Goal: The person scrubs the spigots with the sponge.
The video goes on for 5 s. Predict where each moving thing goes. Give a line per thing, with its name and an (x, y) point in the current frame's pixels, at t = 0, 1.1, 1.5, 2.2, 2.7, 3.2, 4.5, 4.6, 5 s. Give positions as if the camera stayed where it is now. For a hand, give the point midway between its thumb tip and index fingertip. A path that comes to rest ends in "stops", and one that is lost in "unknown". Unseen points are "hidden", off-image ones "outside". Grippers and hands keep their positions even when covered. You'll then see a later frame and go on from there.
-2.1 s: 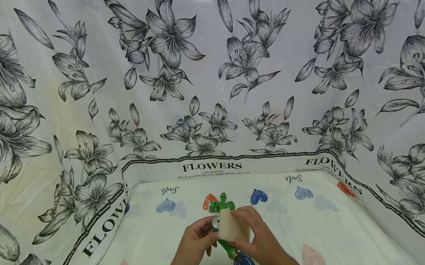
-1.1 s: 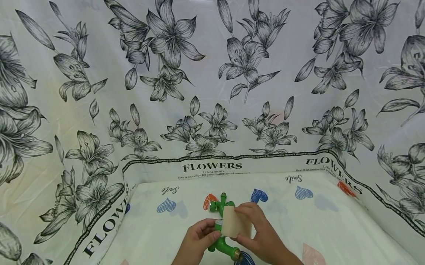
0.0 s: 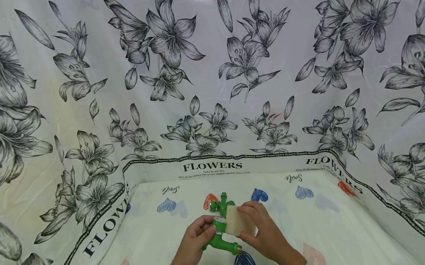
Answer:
beige sponge: (240, 222) (234, 225) (239, 223) (228, 228) (234, 224) (232, 223) (221, 228) (222, 227) (231, 218)
green spigot: (219, 239) (218, 241) (219, 238) (218, 246) (218, 235) (219, 232) (201, 223) (202, 223) (206, 223)
left hand: (214, 224) (215, 225) (214, 224) (212, 225) (211, 222) (212, 217) (206, 219) stops
right hand: (233, 223) (229, 226) (232, 224) (224, 229) (229, 225) (228, 224) (217, 230) (217, 228) (224, 215)

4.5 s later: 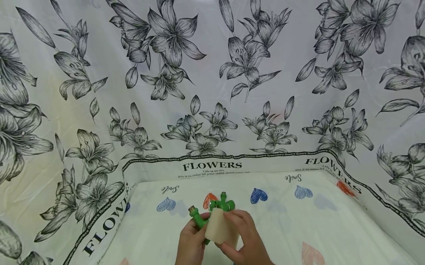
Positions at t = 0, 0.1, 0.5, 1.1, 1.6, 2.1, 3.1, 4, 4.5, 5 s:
beige sponge: (221, 227) (222, 226) (232, 217) (225, 227) (228, 223) (230, 221) (231, 220) (245, 219) (243, 217) (242, 215)
green spigot: (201, 222) (202, 222) (206, 223) (203, 222) (204, 222) (206, 222) (206, 222) (130, 228) (119, 238) (108, 249)
left hand: (206, 218) (207, 220) (208, 220) (205, 218) (206, 219) (207, 219) (207, 220) (123, 230) unknown
right hand: (217, 229) (218, 227) (224, 214) (220, 222) (222, 218) (224, 215) (225, 214) (240, 215) (239, 212) (239, 209)

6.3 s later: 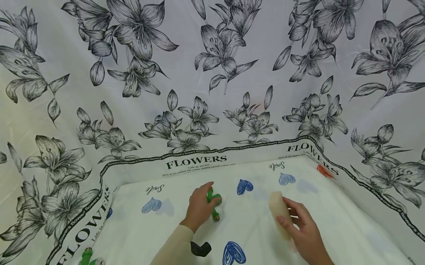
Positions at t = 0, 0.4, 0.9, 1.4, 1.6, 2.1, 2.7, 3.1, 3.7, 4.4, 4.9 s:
beige sponge: (280, 213) (275, 216) (262, 217) (232, 214) (219, 220) (220, 216) (225, 212) (219, 221) (215, 229) (226, 214) (224, 217)
green spigot: (214, 205) (216, 203) (212, 200) (209, 203) (204, 201) (201, 208) (204, 214) (202, 209) (204, 206) (206, 218) (204, 217)
left hand: (212, 192) (217, 198) (213, 192) (202, 195) (200, 199) (200, 203) (201, 206) (199, 203) (198, 204) (201, 210) (199, 209)
right hand: (275, 207) (270, 210) (257, 210) (226, 208) (213, 216) (213, 215) (217, 209) (211, 219) (207, 228) (218, 213) (215, 215)

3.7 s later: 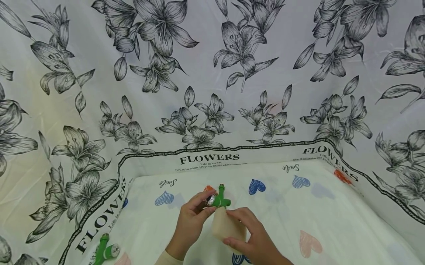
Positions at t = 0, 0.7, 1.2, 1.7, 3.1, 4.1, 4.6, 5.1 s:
beige sponge: (228, 226) (239, 212) (237, 215) (227, 229) (233, 222) (230, 223) (234, 215) (241, 209)
green spigot: (219, 203) (222, 214) (220, 213) (217, 206) (217, 214) (212, 211) (216, 217) (219, 218)
left hand: (211, 201) (215, 207) (212, 205) (209, 202) (212, 207) (207, 210) (209, 214) (211, 216)
right hand: (220, 225) (231, 211) (228, 213) (219, 229) (224, 221) (226, 221) (226, 216) (234, 206)

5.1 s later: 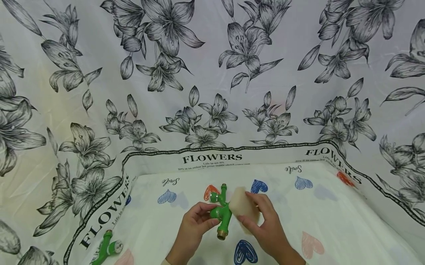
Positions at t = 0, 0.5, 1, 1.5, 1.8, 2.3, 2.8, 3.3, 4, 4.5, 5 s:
beige sponge: (244, 208) (241, 211) (233, 222) (228, 227) (233, 218) (238, 211) (237, 212) (223, 228) (219, 227) (234, 209) (235, 210)
green spigot: (222, 216) (221, 216) (216, 213) (215, 209) (216, 214) (219, 215) (218, 216) (211, 208) (215, 215) (218, 221) (218, 222)
left hand: (214, 215) (212, 213) (210, 212) (209, 211) (211, 212) (211, 213) (210, 213) (206, 211) (218, 222) (223, 227) (222, 227)
right hand: (237, 205) (234, 209) (226, 222) (222, 228) (226, 218) (233, 211) (231, 211) (218, 227) (214, 227) (227, 208) (227, 209)

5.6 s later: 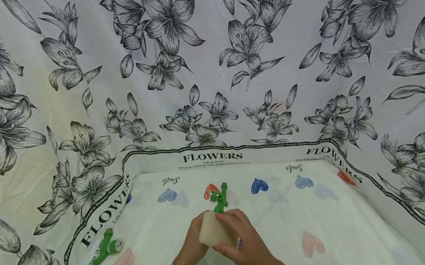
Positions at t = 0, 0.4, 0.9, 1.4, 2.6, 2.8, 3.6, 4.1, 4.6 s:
beige sponge: (217, 230) (220, 226) (231, 213) (235, 206) (220, 226) (223, 223) (237, 213) (228, 222) (224, 226)
green spigot: (219, 209) (218, 214) (216, 221) (220, 218) (208, 214) (208, 211) (215, 213) (209, 206) (209, 201)
left hand: (216, 224) (217, 222) (223, 225) (223, 225) (213, 216) (213, 216) (218, 220) (212, 215) (210, 210)
right hand: (211, 232) (213, 227) (224, 212) (229, 206) (212, 226) (216, 222) (229, 207) (221, 215) (216, 221)

